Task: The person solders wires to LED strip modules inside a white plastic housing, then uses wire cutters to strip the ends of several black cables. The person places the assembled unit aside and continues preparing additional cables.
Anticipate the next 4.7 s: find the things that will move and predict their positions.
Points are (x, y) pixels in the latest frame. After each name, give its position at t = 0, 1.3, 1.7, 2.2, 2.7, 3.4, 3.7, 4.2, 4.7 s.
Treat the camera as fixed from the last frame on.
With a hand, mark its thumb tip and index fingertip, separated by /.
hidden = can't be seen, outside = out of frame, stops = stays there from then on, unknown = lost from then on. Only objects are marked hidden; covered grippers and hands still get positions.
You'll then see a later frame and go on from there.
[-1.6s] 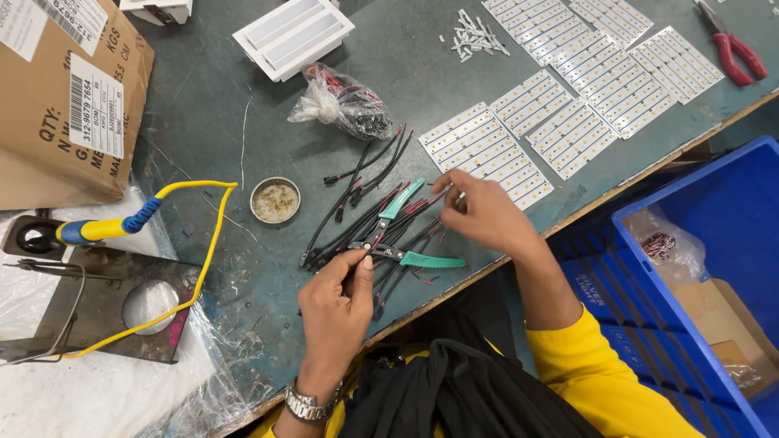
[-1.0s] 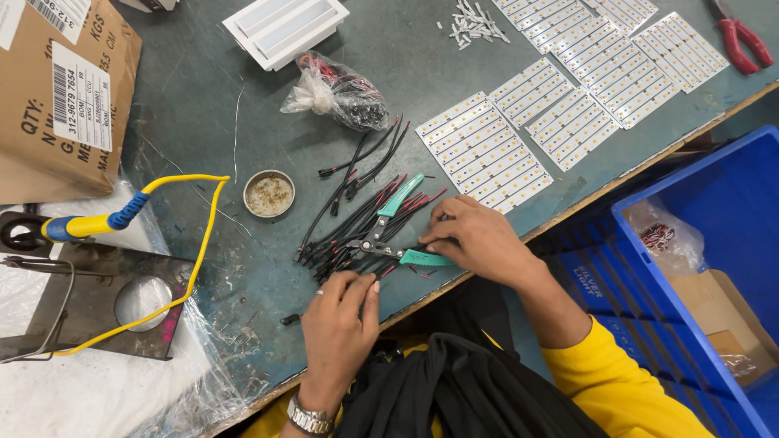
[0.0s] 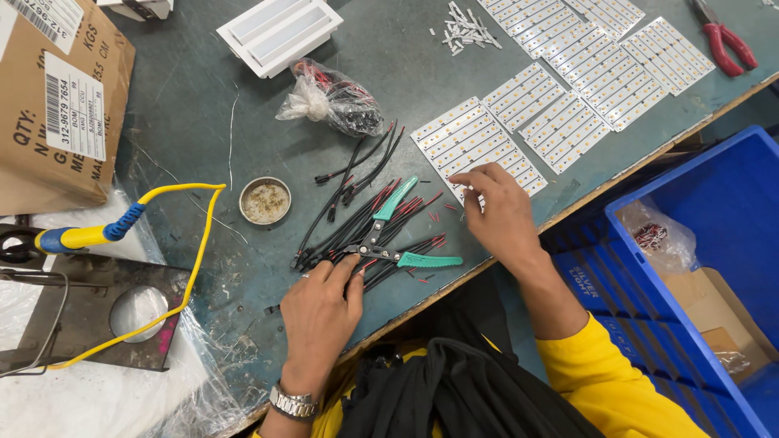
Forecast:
green-handled wire stripper: (379, 248) (379, 248) (372, 231) (371, 234) (371, 233) (371, 233) (371, 233) (373, 232) (378, 237)
black connector cable with red tip: (347, 280) (343, 260) (343, 256) (341, 258) (341, 258) (338, 255) (339, 257) (359, 285) (364, 289)
left hand: (357, 275)/(354, 256) (353, 257)/(341, 261) (351, 248)/(338, 257) (350, 252)/(336, 255) (351, 252)/(336, 256) (347, 251)/(333, 254) (351, 252)/(335, 253) (372, 280)/(357, 267) (377, 282)/(364, 272)
right hand: (468, 193)/(454, 182) (445, 219)/(429, 209) (434, 229)/(404, 218) (430, 238)/(393, 228) (426, 207)/(421, 197) (412, 185)/(408, 179) (431, 209)/(426, 204) (406, 260)/(396, 227) (408, 203)/(404, 198)

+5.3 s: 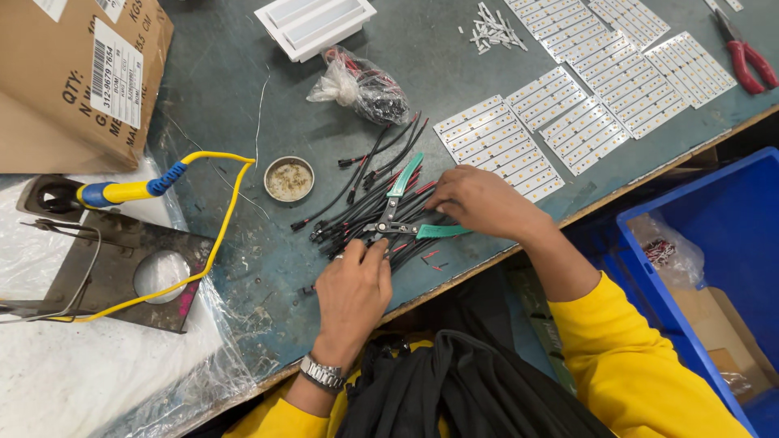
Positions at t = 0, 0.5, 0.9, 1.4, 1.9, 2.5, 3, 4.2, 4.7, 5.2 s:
green-handled wire stripper: (394, 225) (394, 225) (410, 216) (408, 219) (396, 211) (586, 126) (597, 132) (559, 226) (461, 415) (496, 432)
black connector cable with red tip: (382, 257) (403, 226) (415, 225) (415, 234) (353, 268) hidden hidden (371, 299) (428, 380) (429, 384)
left hand: (385, 261)/(383, 245) (397, 229)/(400, 219) (415, 227)/(410, 224) (435, 246)/(417, 210) (366, 266)/(363, 251) (396, 230)/(392, 220) (402, 244)/(394, 236) (391, 289)/(381, 266) (447, 375)/(452, 369) (435, 384)/(440, 368)
right hand: (441, 212)/(431, 207) (452, 209)/(446, 202) (449, 228)/(439, 220) (444, 239)/(436, 222) (435, 232)/(422, 211) (563, 200)/(551, 172) (566, 207)/(553, 179) (560, 258)/(525, 234) (488, 407)/(448, 334) (519, 391)/(500, 339)

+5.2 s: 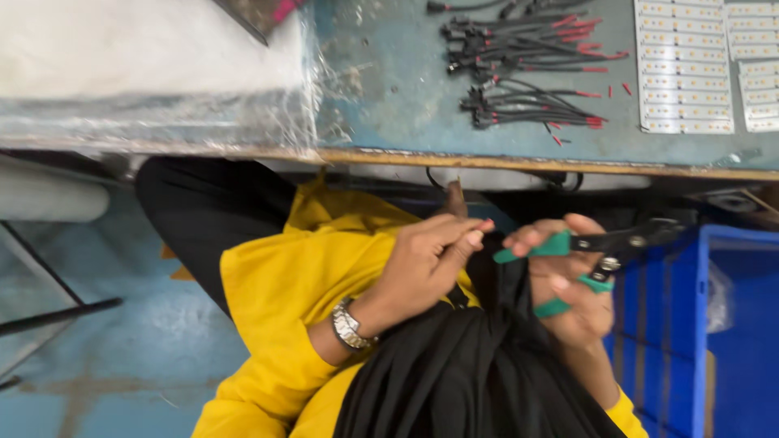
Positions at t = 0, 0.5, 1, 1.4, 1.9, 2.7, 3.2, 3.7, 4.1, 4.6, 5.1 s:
green-handled wire stripper: (596, 251) (563, 267) (586, 256) (558, 272) (534, 251) (483, 248) (482, 242) (476, 254) (617, 243) (491, 258) (481, 259)
black connector cable with red tip: (469, 234) (470, 236) (500, 213) (470, 224) (454, 213) (459, 216) (454, 213) (456, 218) (454, 216) (451, 214) (483, 199)
left hand: (478, 234)/(488, 225) (474, 237)/(480, 231) (502, 215)/(498, 210) (483, 224)/(477, 227) (459, 213)/(456, 213) (484, 210)/(482, 211) (476, 207)/(475, 208) (480, 215)/(482, 214) (433, 192)/(435, 191) (475, 204)/(470, 206) (479, 211)/(481, 199)
right hand: (559, 283)/(575, 221) (520, 290)/(532, 246) (538, 280)/(551, 233) (520, 283)/(525, 243) (501, 273)/(498, 229) (475, 267)/(475, 219) (476, 262)/(470, 220) (465, 279)/(465, 252) (569, 254)/(591, 217) (491, 297)/(465, 246) (483, 296)/(462, 235)

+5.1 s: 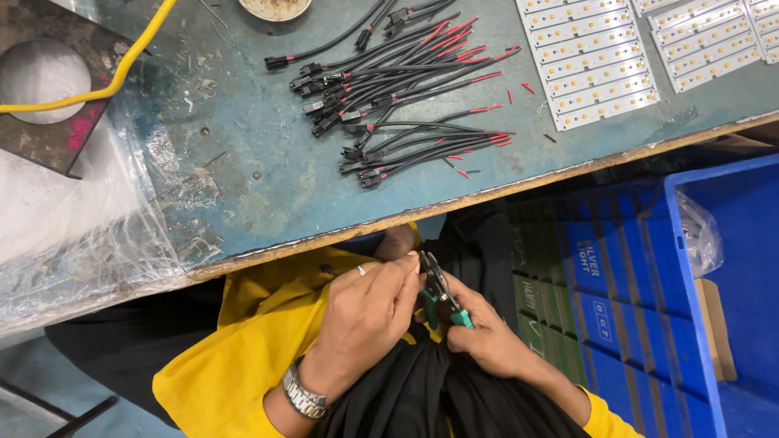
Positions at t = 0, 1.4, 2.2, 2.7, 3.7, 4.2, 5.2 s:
green-handled wire stripper: (443, 296) (446, 299) (542, 260) (493, 275) (492, 314) (484, 322) (517, 299)
black connector cable with red tip: (414, 255) hidden (390, 275) (404, 258) (430, 281) stops
left hand: (414, 269)/(411, 258) (422, 284)/(422, 270) (418, 266)/(415, 270) (410, 258)/(412, 258) (430, 283)/(419, 290) stops
right hand: (454, 339)/(418, 273) (452, 320)/(436, 290) (520, 305)/(519, 250) (482, 321)/(465, 269) (443, 285)/(470, 287) (446, 286)/(468, 291) (476, 265)/(494, 270)

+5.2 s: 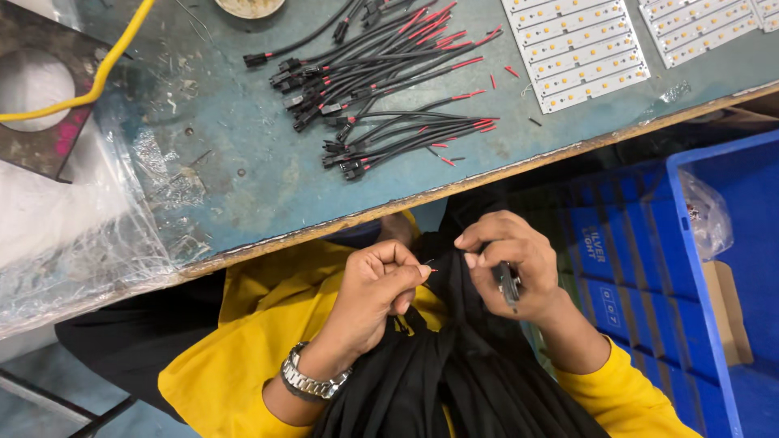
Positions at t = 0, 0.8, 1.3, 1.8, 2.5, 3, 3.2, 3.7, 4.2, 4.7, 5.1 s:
green-handled wire stripper: (508, 282) (477, 277) (473, 282) (479, 277) (479, 285) (476, 288) (476, 291) (477, 291) (476, 290) (475, 290) (482, 286)
left hand: (424, 269)/(411, 276) (421, 278)/(415, 286) (422, 281)/(413, 288) (422, 279)/(416, 288) (424, 270)/(413, 277) (424, 273)/(412, 281) (424, 275)/(414, 282) (422, 278)/(426, 283) stops
right hand: (466, 250)/(482, 253) (441, 274)/(450, 267) (442, 280)/(447, 273) (446, 274)/(452, 267) (440, 279)/(452, 272) (444, 276)/(450, 275) (442, 275)/(453, 271) (437, 278)/(453, 268) (437, 279)/(454, 266) (436, 278)/(454, 266) (444, 274)/(461, 264)

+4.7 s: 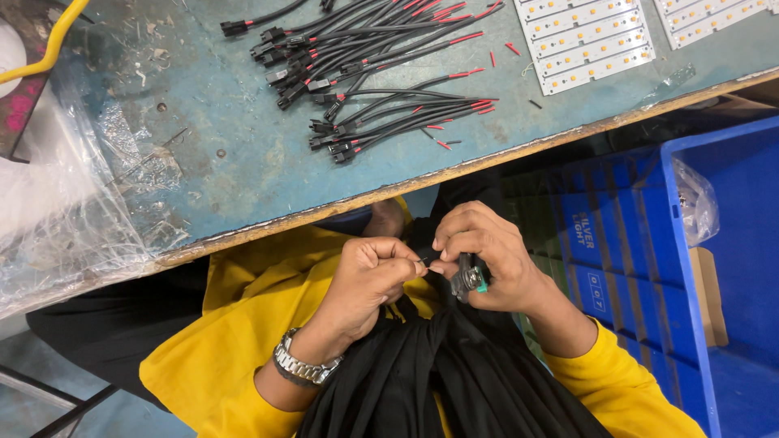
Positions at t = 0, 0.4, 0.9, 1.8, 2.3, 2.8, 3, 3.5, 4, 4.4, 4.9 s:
green-handled wire stripper: (470, 275) (478, 271) (486, 278) (461, 311) (503, 274) (513, 246) (505, 248) (497, 251) (515, 253) (514, 259) (501, 252)
black connector cable with red tip: (420, 265) (420, 266) (415, 259) (422, 266) (414, 257) (254, 294) (105, 172) (112, 144) stops
black connector cable with red tip: hidden hidden hidden hidden hidden hidden hidden hidden (413, 89) outside (369, 9)
left hand: (417, 265)/(417, 272) (417, 269)/(417, 275) (411, 260)/(407, 268) (416, 263)/(410, 273) (417, 258)/(419, 266) (286, 278)/(290, 260) (179, 174)/(169, 156) (376, 105)/(379, 80) (422, 88)/(413, 85) outside outside
right hand: (430, 264)/(449, 250) (438, 259)/(456, 248) (442, 261)/(459, 261) (428, 269)/(446, 274) (466, 230)/(484, 241) (478, 221)/(495, 217) (471, 222)/(487, 221) (465, 230)/(483, 226) (483, 235)/(502, 231) (481, 242)/(500, 237) (467, 237)/(482, 230)

